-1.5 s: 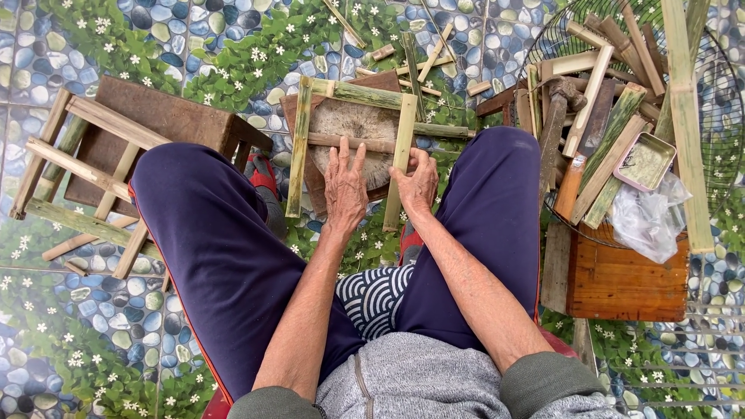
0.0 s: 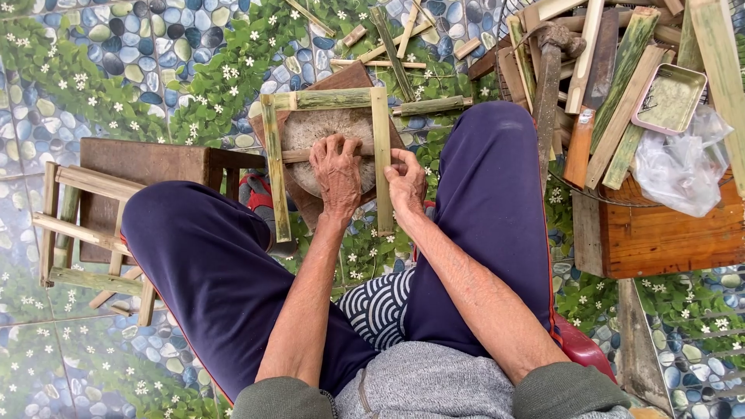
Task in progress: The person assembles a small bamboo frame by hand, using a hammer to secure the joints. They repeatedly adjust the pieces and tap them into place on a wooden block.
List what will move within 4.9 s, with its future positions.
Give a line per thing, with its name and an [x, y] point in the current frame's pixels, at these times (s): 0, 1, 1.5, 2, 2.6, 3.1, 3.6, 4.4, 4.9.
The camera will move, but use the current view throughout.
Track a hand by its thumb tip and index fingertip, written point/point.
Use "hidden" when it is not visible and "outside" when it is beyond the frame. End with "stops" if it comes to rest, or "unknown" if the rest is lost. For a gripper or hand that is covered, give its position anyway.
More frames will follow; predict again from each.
small bamboo frame: [327, 151] [324, 151] [325, 148] [329, 148] [330, 145] [333, 143] [334, 136] [328, 154] [328, 154]
left hand: [359, 160]/[357, 148] [369, 165]/[356, 145] [373, 170]/[360, 141] [377, 162]/[374, 130] [365, 166]/[349, 142] [384, 120]/[366, 71] [377, 106]/[362, 76] [388, 196]/[396, 204] [386, 198]/[395, 209]
right hand: [385, 170]/[389, 153] [381, 165]/[385, 152] [381, 163]/[386, 147] [383, 161]/[387, 146] [384, 160]/[389, 145] [390, 161]/[395, 145] [392, 154]/[397, 139] [386, 164]/[390, 150] [393, 150]/[391, 133]

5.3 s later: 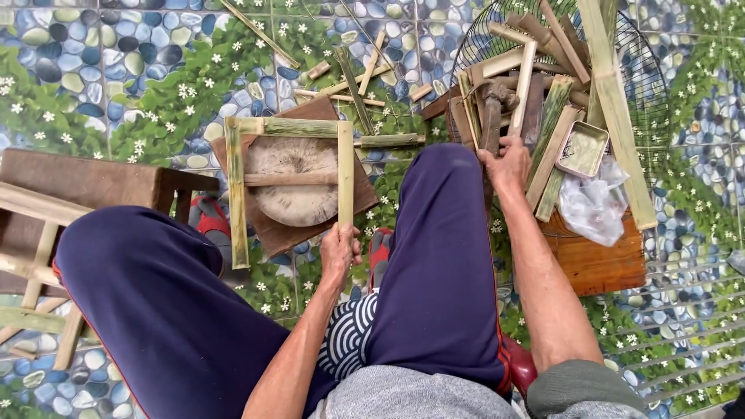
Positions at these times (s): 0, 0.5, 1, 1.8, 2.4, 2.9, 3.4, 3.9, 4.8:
small bamboo frame: [291, 178] [297, 171] [292, 172] [293, 171] [277, 143] [272, 135] stops
claw hammer: [491, 130] [518, 133] [403, 128] [387, 187] [373, 186] [368, 163] [374, 158] [352, 142] [350, 138]
round wooden block: [293, 178] [293, 178] [293, 178] [293, 178] [286, 143] [280, 135] stops
left hand: [349, 224]/[358, 234] [353, 218]/[361, 227] [349, 219]/[357, 228] [343, 219]/[345, 220] [325, 193]/[328, 199] [321, 183]/[320, 185] [318, 182]/[327, 193] [320, 182]/[329, 191] [326, 182]/[335, 194]
right hand: [479, 155]/[500, 142] [501, 133]/[511, 128] [371, 132]/[378, 124] [368, 186]/[382, 179] [354, 189]/[363, 180] [349, 165]/[357, 157] [354, 165]/[363, 154] [335, 157]/[336, 134] [332, 154]/[333, 135]

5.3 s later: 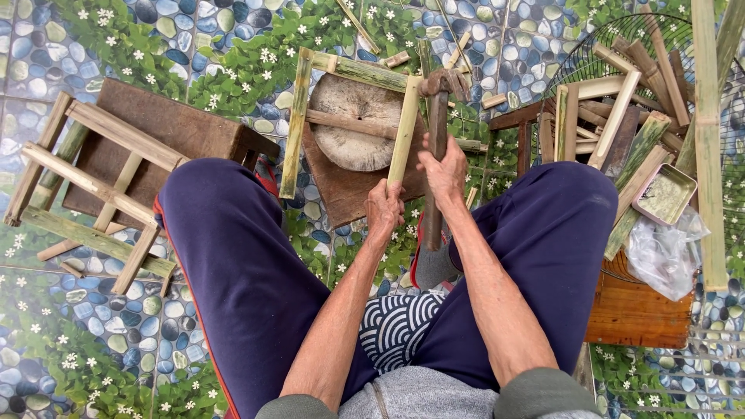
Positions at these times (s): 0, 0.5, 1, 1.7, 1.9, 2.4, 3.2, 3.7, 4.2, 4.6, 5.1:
claw hammer: [436, 142] [437, 164] [436, 173] [409, 148] [407, 150] [410, 150] [433, 173] [440, 171] [443, 170] [447, 165] [436, 172]
right hand: [421, 156]/[426, 137] [429, 173]/[440, 168] [429, 181]/[438, 179] [402, 157]/[404, 130] [400, 161]/[403, 133] [403, 161]/[408, 131] [426, 185]/[436, 161] [431, 181]/[442, 163] [433, 179]/[444, 163] [437, 175]/[447, 159] [428, 182]/[438, 163]

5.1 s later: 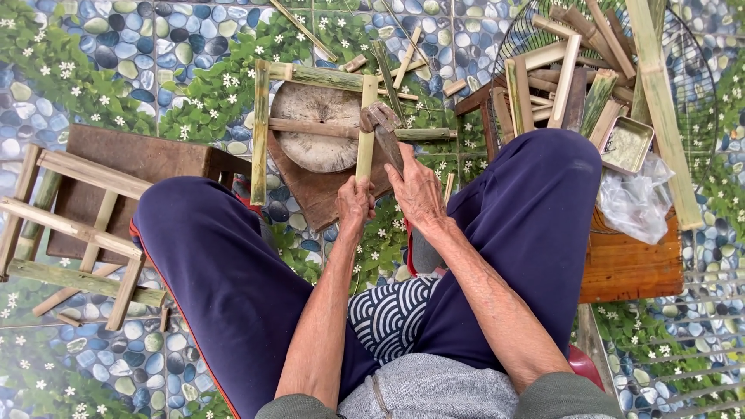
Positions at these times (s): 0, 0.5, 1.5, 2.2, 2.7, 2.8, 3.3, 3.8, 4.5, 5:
small bamboo frame: [313, 127] [312, 129] [311, 128] [314, 129] [310, 126] [311, 126] [311, 128] [309, 126] [259, 81] [308, 33]
claw hammer: [393, 155] [389, 157] [405, 150] [397, 152] [392, 147] [390, 162] [410, 166] [407, 162] [403, 184] [401, 202]
left hand: [366, 177]/[372, 188] [365, 176]/[371, 191] [364, 179]/[372, 189] [363, 181]/[371, 191] [363, 178]/[370, 189] [360, 178]/[369, 190] [364, 179]/[370, 189] [365, 176]/[366, 179] [315, 157]/[311, 147] [324, 185]/[333, 159]
right hand: [387, 165]/[394, 146] [383, 167]/[393, 159] [397, 162]/[411, 142] [390, 162]/[401, 150] [387, 157]/[399, 141] [382, 170]/[392, 158] [391, 158]/[413, 148] [391, 153]/[407, 151] [387, 172]/[394, 153] [382, 191]/[392, 152]

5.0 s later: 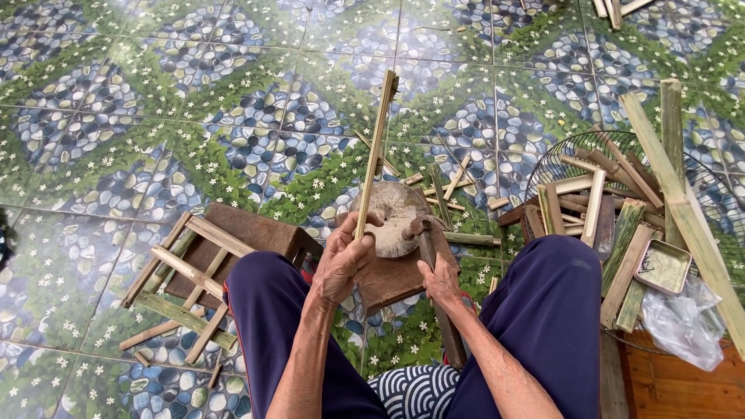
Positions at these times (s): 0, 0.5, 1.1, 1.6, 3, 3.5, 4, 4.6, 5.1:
small bamboo frame: [377, 145] [403, 149] [412, 158] [418, 170] [358, 208] [348, 198] [354, 175] [349, 183] [346, 184]
claw hammer: [434, 277] [430, 275] [428, 280] [425, 285] [427, 244] [434, 249] [426, 246] [409, 239] [417, 233]
left hand: [373, 238]/[381, 222] [375, 252]/[392, 231] [363, 268]/[387, 246] [362, 283]/[387, 259] [375, 259]/[373, 268] [343, 243]/[335, 240] [355, 196]/[343, 192] [365, 200]/[347, 191] [367, 200]/[352, 195]
right hand: [418, 266]/[430, 235] [408, 264]/[425, 233] [399, 260]/[427, 245] [397, 257]/[423, 240] [415, 244]/[426, 237] [420, 240]/[435, 235] [408, 239]/[423, 232] [402, 244]/[410, 235] [406, 235]/[418, 225]

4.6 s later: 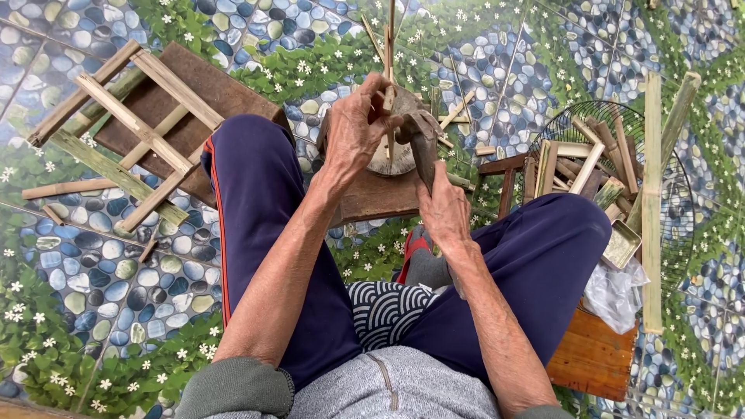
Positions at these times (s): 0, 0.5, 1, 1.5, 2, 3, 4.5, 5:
small bamboo frame: [390, 87] [387, 88] [388, 89] [391, 86] [395, 89] [387, 95] [360, 122] [359, 127]
claw hammer: [428, 177] [441, 173] [445, 168] [439, 170] [444, 167] [446, 172] [421, 196] [425, 190]
left hand: [400, 116]/[387, 97] [405, 118]/[393, 105] [404, 119]/[389, 105] [400, 122]/[388, 101] [393, 119]/[382, 104] [393, 120]/[383, 103] [341, 183]/[337, 181] [355, 198]/[339, 186]
right hand: [420, 181]/[430, 173] [429, 172]/[444, 164] [432, 169]/[449, 155] [430, 175]/[440, 167] [433, 172]/[448, 166] [432, 170]/[445, 165] [408, 189]/[417, 182] [413, 182]/[418, 185]

